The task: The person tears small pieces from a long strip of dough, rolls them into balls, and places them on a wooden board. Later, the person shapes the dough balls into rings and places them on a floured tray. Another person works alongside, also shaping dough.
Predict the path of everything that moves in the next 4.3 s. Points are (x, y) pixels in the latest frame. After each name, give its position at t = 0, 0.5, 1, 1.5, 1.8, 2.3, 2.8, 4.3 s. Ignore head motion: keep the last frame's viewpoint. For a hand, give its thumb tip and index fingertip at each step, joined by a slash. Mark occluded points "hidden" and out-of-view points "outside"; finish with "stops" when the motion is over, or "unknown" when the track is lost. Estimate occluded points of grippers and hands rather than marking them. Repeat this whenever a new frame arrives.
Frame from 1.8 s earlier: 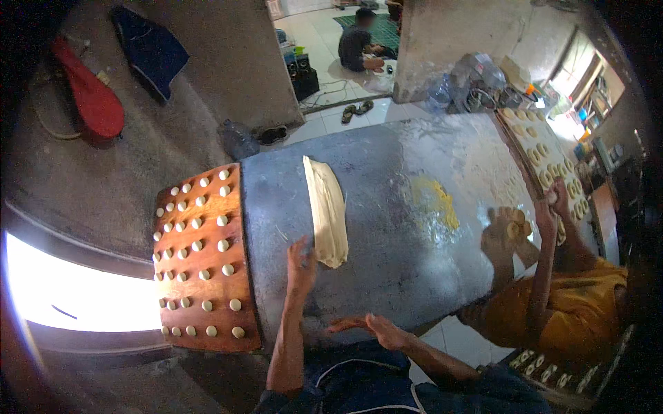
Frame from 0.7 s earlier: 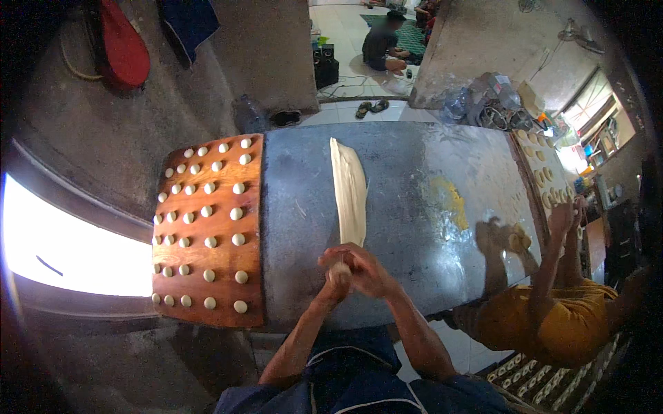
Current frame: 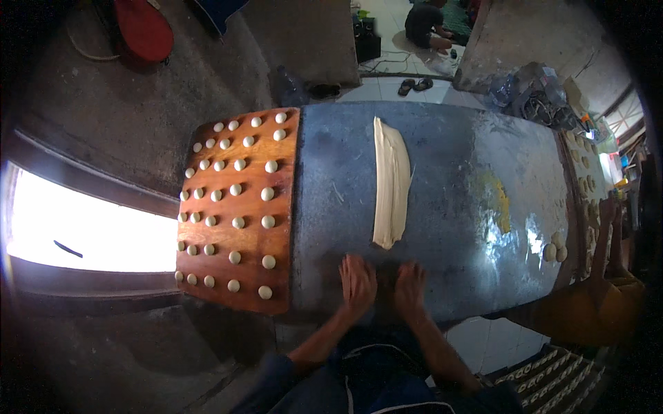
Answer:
dough ball: hidden (345, 282) (355, 288) (331, 288) (315, 287) stops
dough ball: hidden hidden hidden hidden (453, 291) (192, 163) (189, 133) (167, 140)
left hand: (369, 264)/(355, 252) (346, 282)/(340, 278) (350, 282)/(346, 272) (325, 278)/(319, 271) (302, 300)/(290, 291) (223, 316)/(211, 314) (188, 312)/(183, 309) (191, 293)/(198, 284)
right hand: (395, 276)/(406, 266) (424, 283)/(431, 270) (402, 293)/(412, 288) (433, 270)/(442, 268) (447, 287)/(455, 281) (205, 168)/(195, 136) (246, 155)/(249, 134) (344, 250)/(343, 240)

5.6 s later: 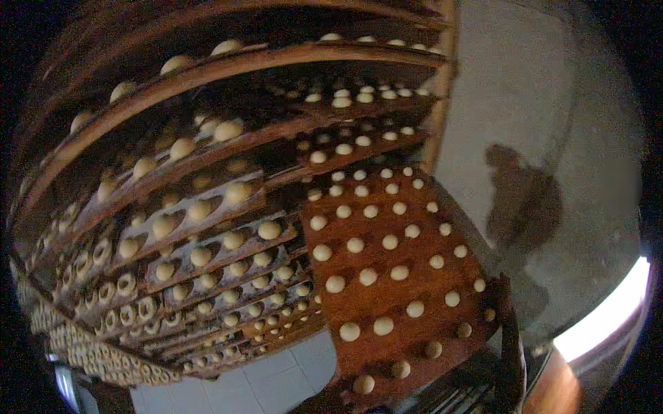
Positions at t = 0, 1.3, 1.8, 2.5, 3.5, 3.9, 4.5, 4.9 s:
left hand: (374, 357)/(367, 321) (411, 328)/(414, 321) (444, 398)/(441, 394) outside outside outside outside outside
right hand: (503, 264)/(494, 260) (422, 326)/(423, 323) outside outside outside unknown

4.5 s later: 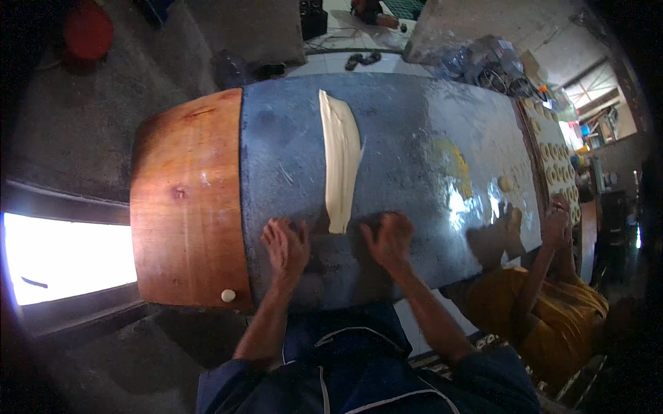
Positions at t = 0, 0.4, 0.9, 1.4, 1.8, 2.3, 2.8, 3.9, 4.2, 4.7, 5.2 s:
dough ball: hidden hidden hidden (291, 273) (179, 302) (178, 290) stops
dough ball: hidden hidden hidden hidden (300, 268) (203, 292) stops
left hand: (302, 227)/(285, 219) (307, 242)/(298, 237) (284, 257)/(278, 255) (294, 272)/(289, 265) (186, 309)/(165, 295) (283, 286)/(267, 257) (339, 245)/(338, 237) (307, 245)/(303, 236) (300, 238)/(292, 237) (294, 264)/(287, 266) (291, 272)/(283, 266)
right hand: (369, 228)/(384, 220) (362, 239)/(371, 233) (409, 253)/(416, 249) (406, 258)/(412, 254) (291, 278)/(290, 260) (307, 306)/(315, 278) (338, 215)/(331, 225) (348, 243)/(358, 225) (368, 230)/(376, 219) (389, 265)/(393, 258) (393, 251)/(400, 246)

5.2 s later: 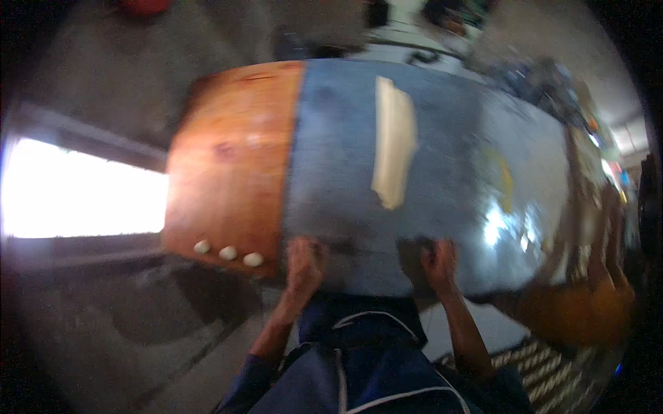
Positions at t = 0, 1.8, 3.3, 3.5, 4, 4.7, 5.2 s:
long dough strip: (394, 142) (398, 138) (395, 132) (395, 132) (395, 132) (395, 132) (390, 125)
dough ball: hidden hidden hidden (316, 254) (304, 248) (256, 225) (256, 225)
left hand: (321, 250)/(314, 243) (387, 184)/(399, 196) (315, 220)/(310, 217) (324, 240)/(321, 234) (310, 241)/(306, 236) (273, 236)/(249, 209) (395, 187)/(396, 169)
right hand: (425, 249)/(433, 246) (388, 230)/(390, 233) (415, 246)/(424, 240) (412, 257)/(421, 250) (430, 249)/(437, 246) (273, 211)/(279, 183) (409, 206)/(401, 206)

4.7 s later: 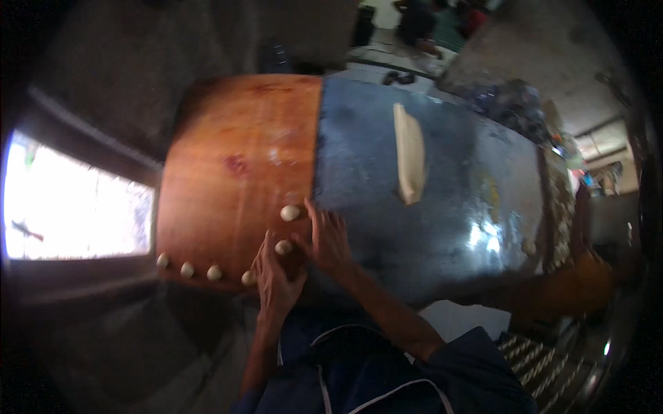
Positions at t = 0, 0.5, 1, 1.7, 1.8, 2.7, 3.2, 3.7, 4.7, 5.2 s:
dough ball: hidden hidden hidden (391, 217) (397, 203) (376, 243) (363, 267) (376, 251) (346, 268) (330, 277)
dough ball: hidden hidden hidden (407, 219) hidden hidden hidden (406, 290) (433, 273) (446, 265)
left hand: (300, 257)/(279, 230) (408, 205)/(409, 189) (404, 197)/(411, 207) (395, 217)/(392, 209) (395, 204)/(393, 196) (375, 247)/(369, 241) (365, 267)/(364, 258) (381, 247)/(375, 243) (352, 248)/(347, 244) (339, 284)/(342, 272)
right hand: (302, 231)/(310, 201) (421, 221)/(410, 222) (415, 247)/(410, 244) (406, 222)/(410, 212) (399, 222)/(402, 212) (411, 252)/(415, 248) (426, 264)/(431, 256) (402, 296)/(402, 291) (407, 267)/(413, 261) (435, 267)/(439, 266)

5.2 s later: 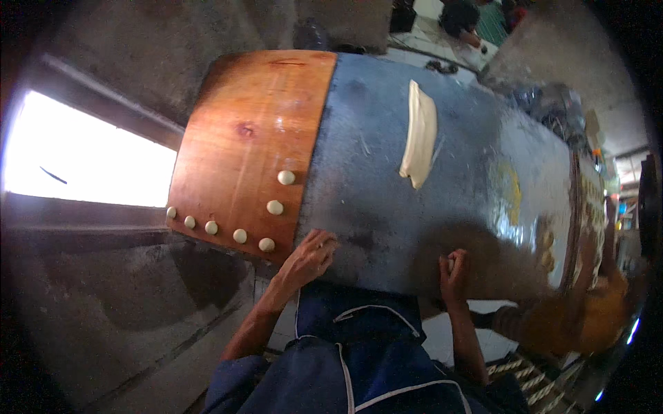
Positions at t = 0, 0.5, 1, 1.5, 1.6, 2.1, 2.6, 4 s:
long dough strip: (420, 135) (420, 135) (428, 135) (424, 131) (421, 132) (427, 122) (421, 122) (421, 122)
dough ball: (321, 246) (236, 199) stops
dough ball: (452, 263) (231, 160) (253, 166) stops
left hand: (331, 256)/(334, 244) (242, 202)/(214, 176) (410, 189)/(407, 168) (411, 207)/(410, 200) (413, 186)/(415, 194) (415, 195)/(410, 201) (359, 205)/(351, 195) (338, 228)/(337, 219)
right hand: (439, 262)/(445, 263) (238, 183)/(241, 135) (409, 249)/(429, 236) (415, 177)/(409, 184) (416, 190)/(414, 194) (406, 158)/(393, 157) (418, 239)/(429, 232) (434, 257)/(443, 251)

